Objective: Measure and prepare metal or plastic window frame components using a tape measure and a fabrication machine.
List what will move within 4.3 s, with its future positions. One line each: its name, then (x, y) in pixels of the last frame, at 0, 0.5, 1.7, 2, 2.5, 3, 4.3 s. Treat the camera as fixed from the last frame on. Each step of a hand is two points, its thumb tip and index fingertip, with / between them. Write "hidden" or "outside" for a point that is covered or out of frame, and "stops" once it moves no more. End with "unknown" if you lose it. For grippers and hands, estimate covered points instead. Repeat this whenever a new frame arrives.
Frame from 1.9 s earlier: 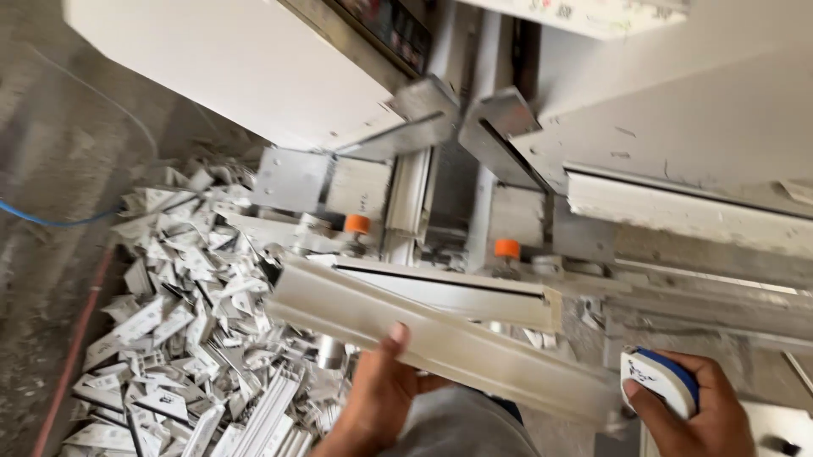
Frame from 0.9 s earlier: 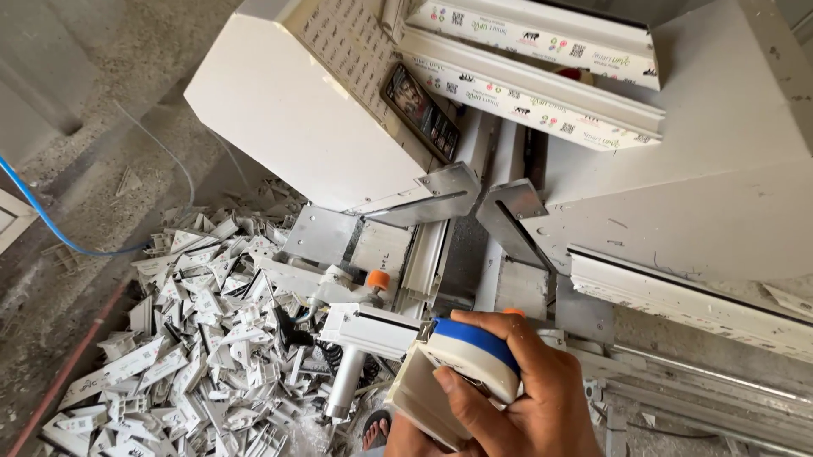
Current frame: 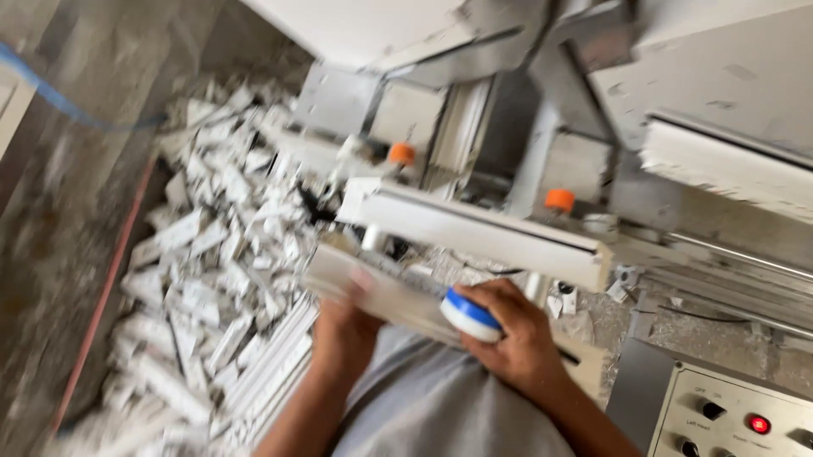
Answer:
blue and white tape measure: (471, 315) (460, 315) (390, 296) (384, 290) (627, 341) (683, 366) (678, 365)
white uPVC profile with printed film: (445, 317) (454, 328) (449, 326) (450, 320) (451, 310) (425, 307) (422, 307)
left hand: (349, 283)/(367, 274) (311, 250)/(330, 252) (305, 252)/(317, 265) (311, 251)/(317, 266) (317, 241)/(327, 248) (322, 229)/(332, 245) (340, 229)/(332, 248)
right hand: (457, 330)/(459, 289) (448, 333)/(442, 290) (375, 313)/(372, 272) (367, 307)/(368, 269) (613, 358)/(615, 320) (668, 383)/(683, 346) (657, 382)/(683, 351)

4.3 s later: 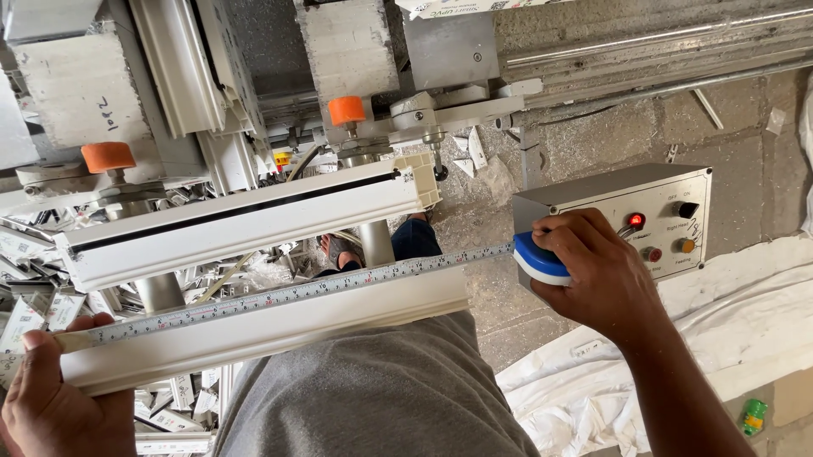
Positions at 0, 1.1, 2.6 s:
blue and white tape measure: (541, 258) (153, 387) (565, 203)
white uPVC profile with printed film: (267, 325) (331, 327) (225, 272)
left hand: (68, 327)/(90, 342) (20, 380)/(62, 349) (41, 352)/(81, 222)
right hand: (528, 282)/(541, 242) (172, 409)/(165, 364) (626, 193)/(562, 181)

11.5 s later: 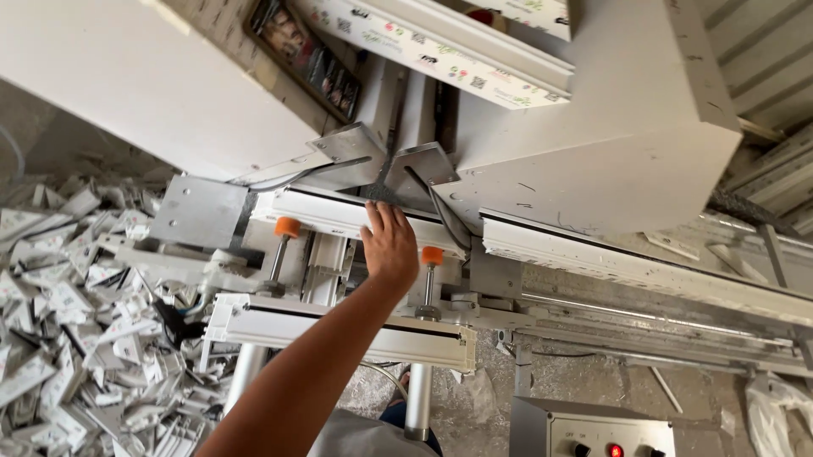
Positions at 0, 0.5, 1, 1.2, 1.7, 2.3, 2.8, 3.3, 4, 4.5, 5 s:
blue and white tape measure: hidden hidden (589, 414) (623, 384) (529, 373) (333, 370) (192, 391) (199, 386) (468, 363) (531, 361) (530, 356)
white uPVC profile with printed film: (362, 222) (372, 224) (560, 194) outside (372, 389) (364, 394) (337, 401) (333, 406) (338, 381) (340, 369) (332, 370)
left hand: (398, 246)/(389, 204) (399, 227)/(400, 204) (442, 250)/(421, 155) (459, 328)/(428, 252) (315, 387)/(313, 364) (217, 397)/(208, 390) (222, 394)/(218, 382) (191, 397)/(210, 383) (194, 363)/(197, 367) (204, 342)/(211, 353) (199, 331)/(209, 343)

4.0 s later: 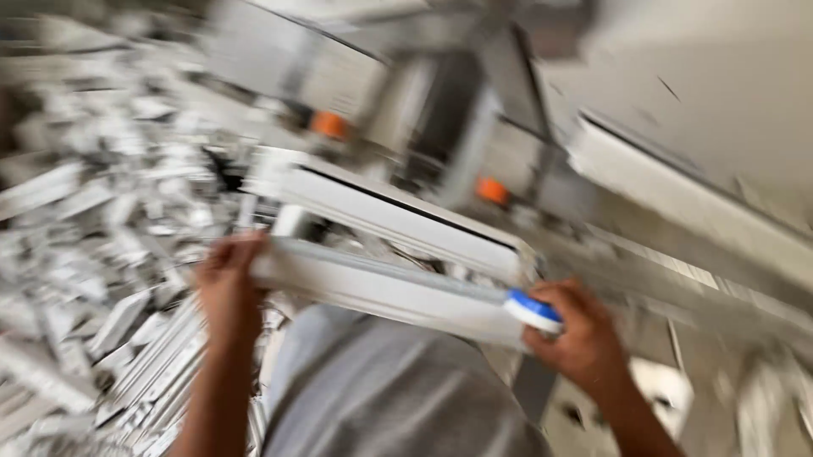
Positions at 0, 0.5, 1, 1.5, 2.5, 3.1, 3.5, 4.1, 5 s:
blue and white tape measure: (533, 312) (603, 329) (602, 322) (605, 324) (591, 331) (589, 357) (569, 346) (544, 379) (541, 331)
white uPVC profile with printed film: (391, 292) (407, 276) (403, 274) (392, 277) (372, 282) (429, 299) (422, 309) stops
white uPVC profile with black seal: (391, 216) (391, 216) (391, 216) (391, 216) (391, 216) (391, 216) (391, 216) (430, 232) (441, 222)
left hand: (252, 237)/(254, 241) (263, 218)/(269, 230) (261, 206)/(269, 220) (253, 205)/(262, 219) (250, 208)/(258, 224) (242, 225)/(245, 232) (246, 241)/(243, 245) (399, 220)/(441, 195) (522, 301)/(514, 306)
right hand: (528, 325)/(528, 292) (574, 332)/(590, 307) (582, 312)/(598, 315) (585, 312)/(599, 316) (572, 320)/(586, 332) (574, 333)/(590, 326) (560, 319)/(568, 327) (540, 347)/(527, 361) (568, 317)/(533, 299)

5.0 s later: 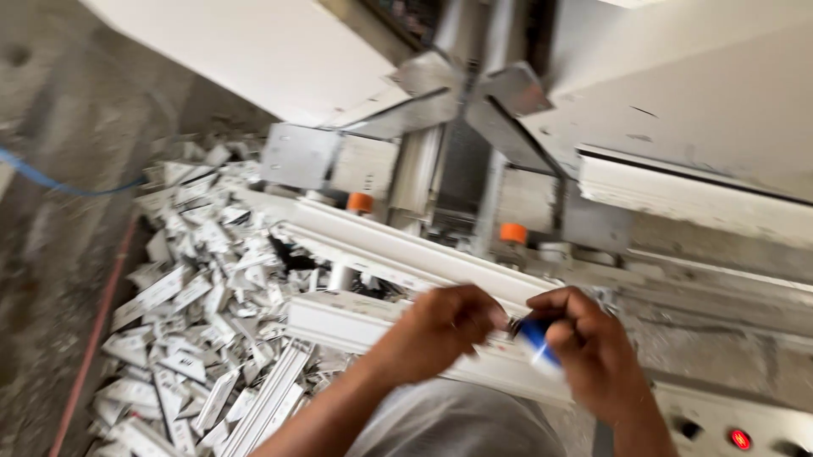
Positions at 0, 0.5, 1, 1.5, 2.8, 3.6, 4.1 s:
blue and white tape measure: (540, 343) (624, 347) (626, 345) (605, 338) (611, 323) (615, 319) (676, 435)
left hand: (498, 315)/(499, 322) (307, 257)/(313, 249) (291, 215)/(290, 225) (262, 217)/(265, 218) (244, 231)/(252, 230) (279, 241)/(285, 247) (438, 293)/(471, 247)
right hand: (554, 323)/(534, 313) (587, 345)/(603, 355) (599, 339)/(623, 358) (581, 342)/(595, 345) (586, 323)/(604, 334) (574, 307)/(599, 317) (699, 382)/(688, 391)

